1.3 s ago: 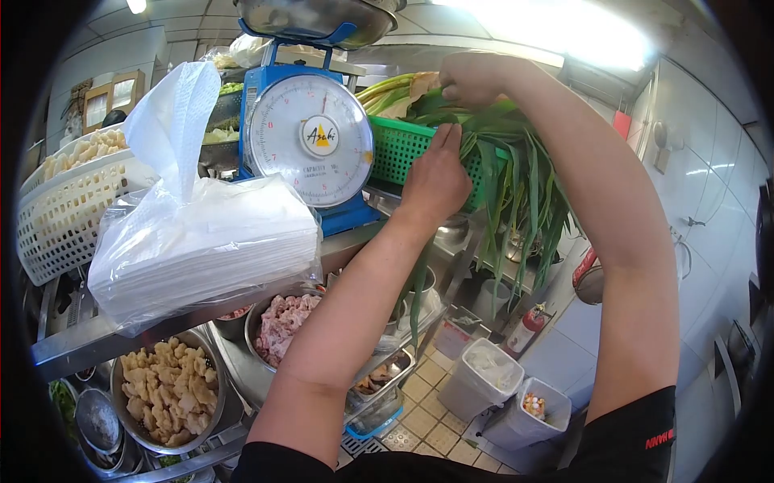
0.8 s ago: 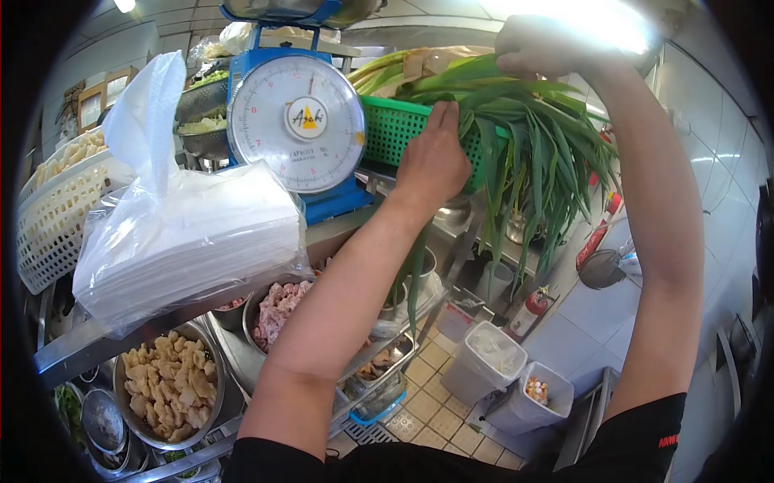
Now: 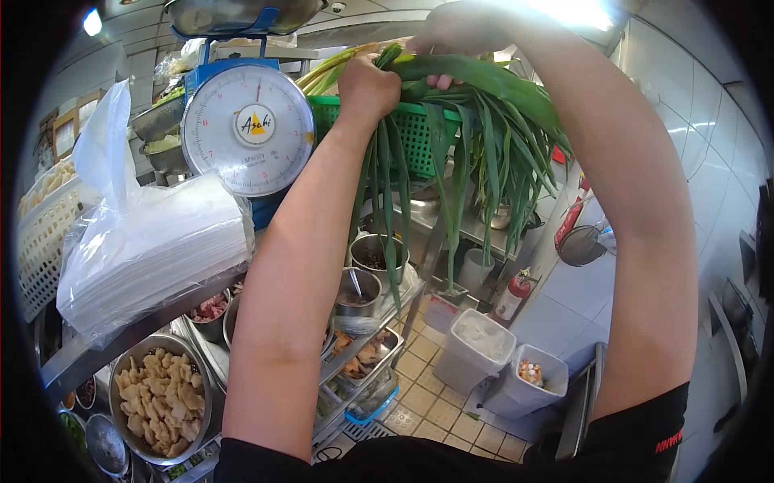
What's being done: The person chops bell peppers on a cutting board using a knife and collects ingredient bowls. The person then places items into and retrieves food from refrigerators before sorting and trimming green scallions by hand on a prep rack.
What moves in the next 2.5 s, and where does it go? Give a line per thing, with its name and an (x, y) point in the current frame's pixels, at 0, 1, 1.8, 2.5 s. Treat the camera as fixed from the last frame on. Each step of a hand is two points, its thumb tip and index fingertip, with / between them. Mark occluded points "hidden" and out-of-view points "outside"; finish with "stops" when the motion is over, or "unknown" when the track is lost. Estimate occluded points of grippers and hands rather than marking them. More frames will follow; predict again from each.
bunch of green scallions: (399, 85) (396, 100) (420, 111) (411, 134)
left hand: (390, 74)/(384, 65) (392, 75)/(385, 61) (402, 82)/(389, 75) (407, 52)/(374, 44)
right hand: (412, 55)/(424, 78) (418, 70)/(422, 83) (417, 53)/(417, 55) (485, 57)/(494, 84)

